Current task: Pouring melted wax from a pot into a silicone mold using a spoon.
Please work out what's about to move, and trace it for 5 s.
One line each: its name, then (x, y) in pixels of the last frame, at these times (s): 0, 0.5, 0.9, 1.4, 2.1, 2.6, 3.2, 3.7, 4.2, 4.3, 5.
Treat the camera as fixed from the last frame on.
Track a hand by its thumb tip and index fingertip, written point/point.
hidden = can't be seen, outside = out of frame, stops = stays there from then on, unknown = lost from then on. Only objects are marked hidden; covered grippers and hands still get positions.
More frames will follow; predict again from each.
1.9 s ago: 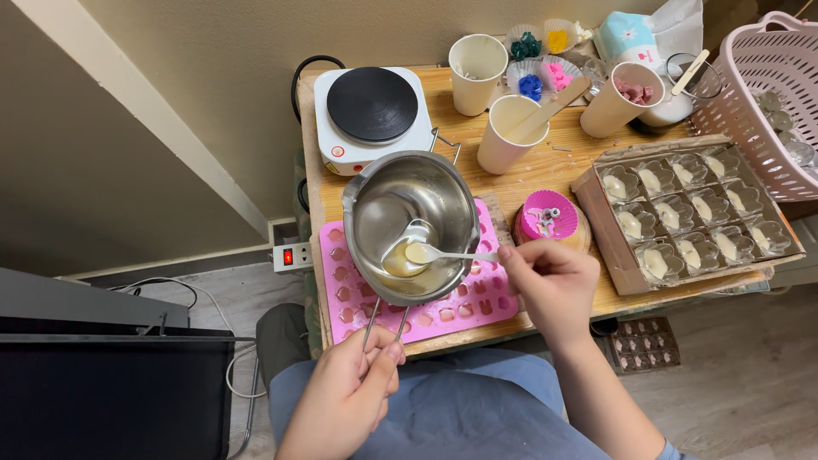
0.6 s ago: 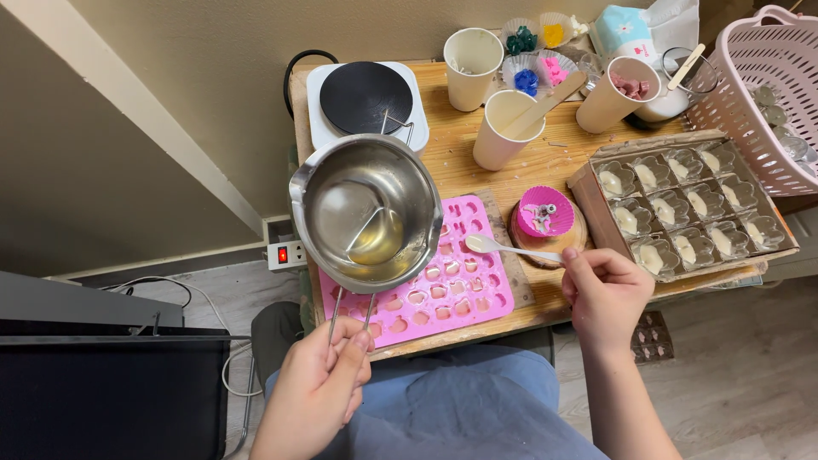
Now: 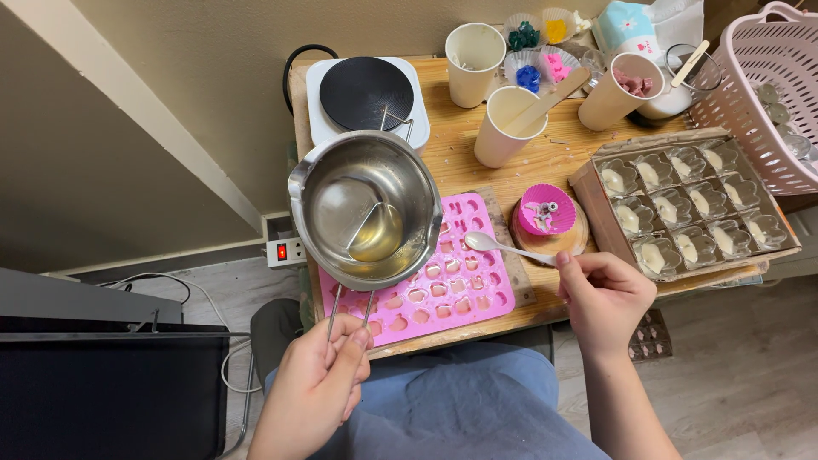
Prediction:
stainless steel melting pot: (367, 210) (385, 214) (401, 218) (407, 218) (401, 211) (370, 202) (355, 202) (352, 204) (354, 206) (354, 206) (361, 207)
white plastic spoon: (514, 250) (516, 235) (457, 243) (444, 250) (480, 231) (522, 225) (512, 230) (506, 227) (499, 227) (495, 226) (521, 217)
left hand: (361, 338)/(370, 344) (376, 341)/(382, 351) (391, 342)/(392, 357) (396, 346)/(396, 358) (391, 340)/(397, 350) (368, 333)/(378, 333) (357, 335)/(364, 343) stops
right hand: (564, 255)/(566, 266) (581, 244)/(581, 257) (500, 252)/(504, 257) (498, 236)/(497, 247) (544, 220)/(545, 240) (590, 219)/(586, 235) (562, 226)/(564, 242) (554, 217)/(557, 233) (534, 222)/(542, 233) (524, 227)/(536, 238) (573, 221)/(581, 239)

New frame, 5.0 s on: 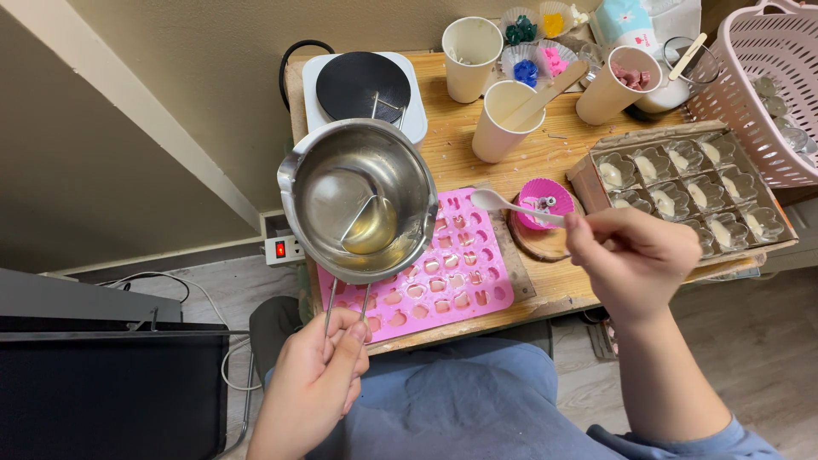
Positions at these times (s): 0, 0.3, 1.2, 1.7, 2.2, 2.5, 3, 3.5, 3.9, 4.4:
stainless steel melting pot: (359, 201) (376, 205) (396, 210) (357, 202) (358, 202) (359, 203) (384, 208) (393, 208) stops
white plastic spoon: (520, 210) (507, 216) (462, 228) (520, 219) (505, 223) (511, 216) (452, 224) (433, 238) (448, 227) (457, 222)
left hand: (360, 330)/(368, 340) (372, 336)/(380, 340) (388, 343)/(391, 352) (360, 335)/(367, 342) (359, 335)/(366, 343) (359, 335)/(366, 343) (379, 341)/(383, 350) (387, 342)/(389, 352) stops
right hand: (572, 212)/(580, 230) (568, 223)/(576, 237) (525, 211)/(530, 227) (582, 212)/(582, 226) (550, 226)/(555, 238) (566, 215)/(569, 232) (505, 224)/(507, 235) (484, 220)/(488, 233) (508, 209)/(512, 226) (518, 205)/(521, 222)

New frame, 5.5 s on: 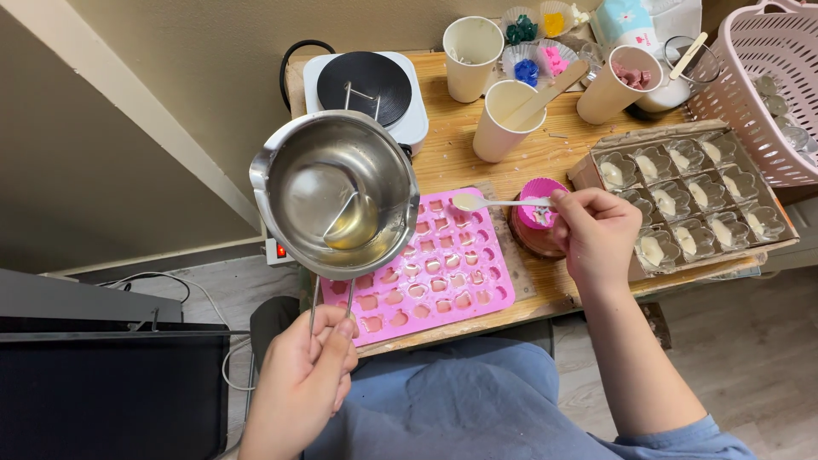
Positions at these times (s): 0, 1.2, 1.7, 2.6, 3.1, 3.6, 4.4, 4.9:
stainless steel melting pot: (337, 194) (348, 200) (353, 201) (394, 205) (373, 203) (356, 201) (354, 203) (359, 208)
white plastic spoon: (504, 203) (476, 208) (501, 190) (453, 223) (493, 196) (507, 195) (508, 200) (511, 222)
left hand: (349, 328)/(356, 334) (353, 330)/(363, 337) (358, 331)/(365, 338) (390, 338)/(393, 345) (375, 333)/(381, 333) (360, 333)/(367, 338) (360, 334)/(366, 342) (365, 339)/(371, 349)
right hand: (559, 193)/(560, 210) (496, 214)/(515, 218) (540, 193)/(555, 202) (507, 201)/(513, 220) (559, 176)/(563, 192) (560, 180)/(563, 195) (561, 184)/(564, 199) (563, 209)/(569, 226)

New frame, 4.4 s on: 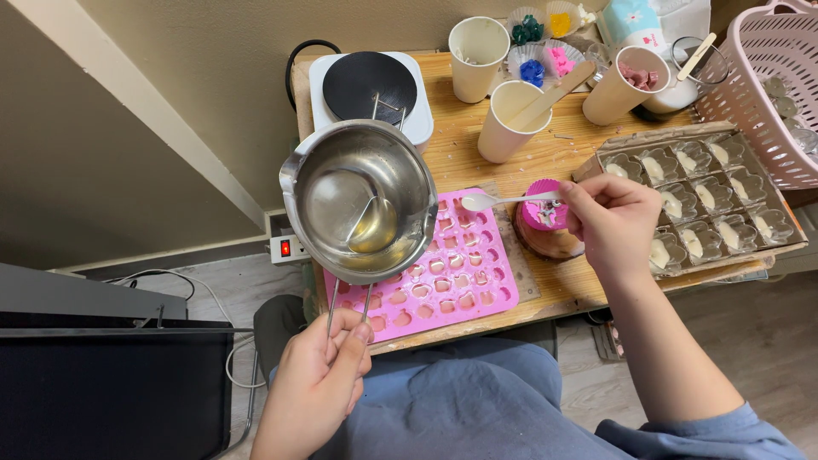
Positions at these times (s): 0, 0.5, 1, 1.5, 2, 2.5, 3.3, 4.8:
stainless steel melting pot: (359, 202) (364, 207) (370, 217) (382, 226) (395, 230) (453, 236) (460, 238) (412, 225)
white plastic spoon: (513, 199) (516, 222) (532, 257) (539, 293) (553, 281) (521, 254) (509, 260) (556, 293)
left hand: (363, 332)/(369, 340) (369, 337)/(375, 347) (372, 349)/(378, 359) (380, 362)/(387, 369) (390, 364)/(397, 371) (429, 360)/(436, 377) (441, 368)/(445, 378) (410, 360)/(416, 372)
right hand: (567, 184)/(569, 200) (568, 209)/(574, 226) (587, 247)/(594, 262) (594, 287)/(603, 295) (619, 276)/(624, 289) (583, 263)/(588, 275) (573, 250)/(576, 266) (616, 292)/(618, 304)

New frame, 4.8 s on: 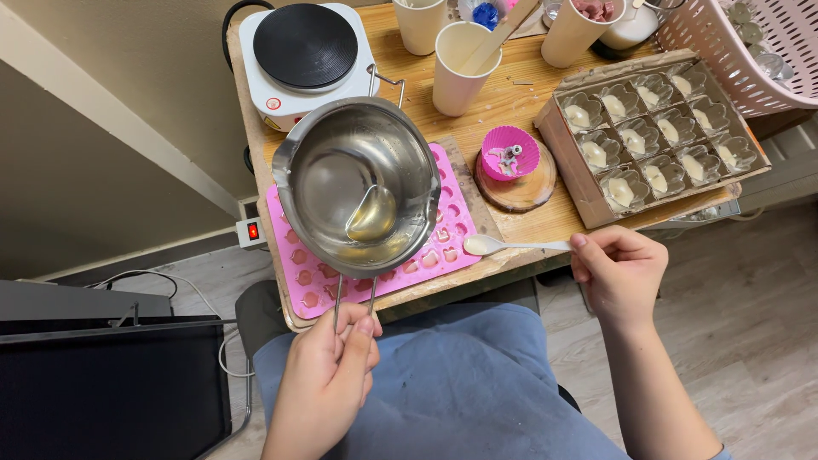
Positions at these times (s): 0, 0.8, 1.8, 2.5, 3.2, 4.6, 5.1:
stainless steel melting pot: (358, 187) (357, 190) (366, 194) (400, 201) (401, 200) (329, 185) (331, 186)
white plastic spoon: (519, 245) (514, 248) (526, 244) (443, 227) (457, 219) (509, 224) (509, 227)
left hand: (368, 325)/(376, 336) (368, 327)/(376, 338) (372, 330)/(379, 339) (391, 342)/(395, 346) (393, 342)/(396, 347) (349, 324)/(359, 334) (350, 323)/(361, 335)
right hand: (577, 237)/(580, 249) (568, 243)/(576, 254) (591, 254)/(605, 263) (497, 227)/(503, 238) (523, 199)/(528, 218) (567, 212)/(570, 227) (565, 218)/(570, 232)

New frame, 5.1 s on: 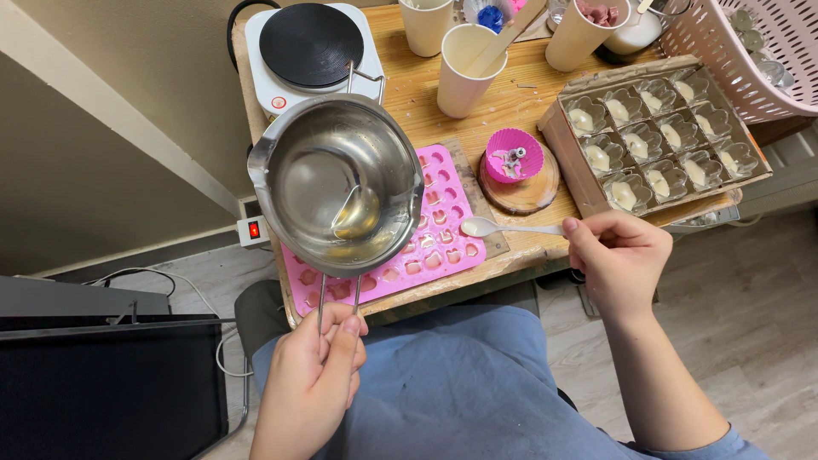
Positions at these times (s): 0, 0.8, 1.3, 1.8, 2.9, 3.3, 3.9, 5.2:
stainless steel melting pot: (337, 185) (342, 186) (352, 187) (384, 194) (381, 194) (382, 194) (336, 183) (324, 183)
white plastic spoon: (514, 229) (502, 240) (513, 220) (436, 212) (443, 210) (447, 207) (505, 205) (497, 216)
left hand: (354, 323)/(366, 335) (356, 323)/(366, 333) (363, 326)/(372, 334) (381, 335)/(386, 334) (380, 333)/(386, 334) (380, 334)/(386, 334) (353, 320)/(360, 330) (342, 320)/(353, 332)
right hand: (570, 220)/(574, 234) (544, 249)/(557, 261) (575, 233)/(587, 249) (480, 219)/(489, 229) (506, 191)/(510, 208) (510, 190)/(514, 207) (573, 190)/(576, 210) (542, 217)/(548, 230)

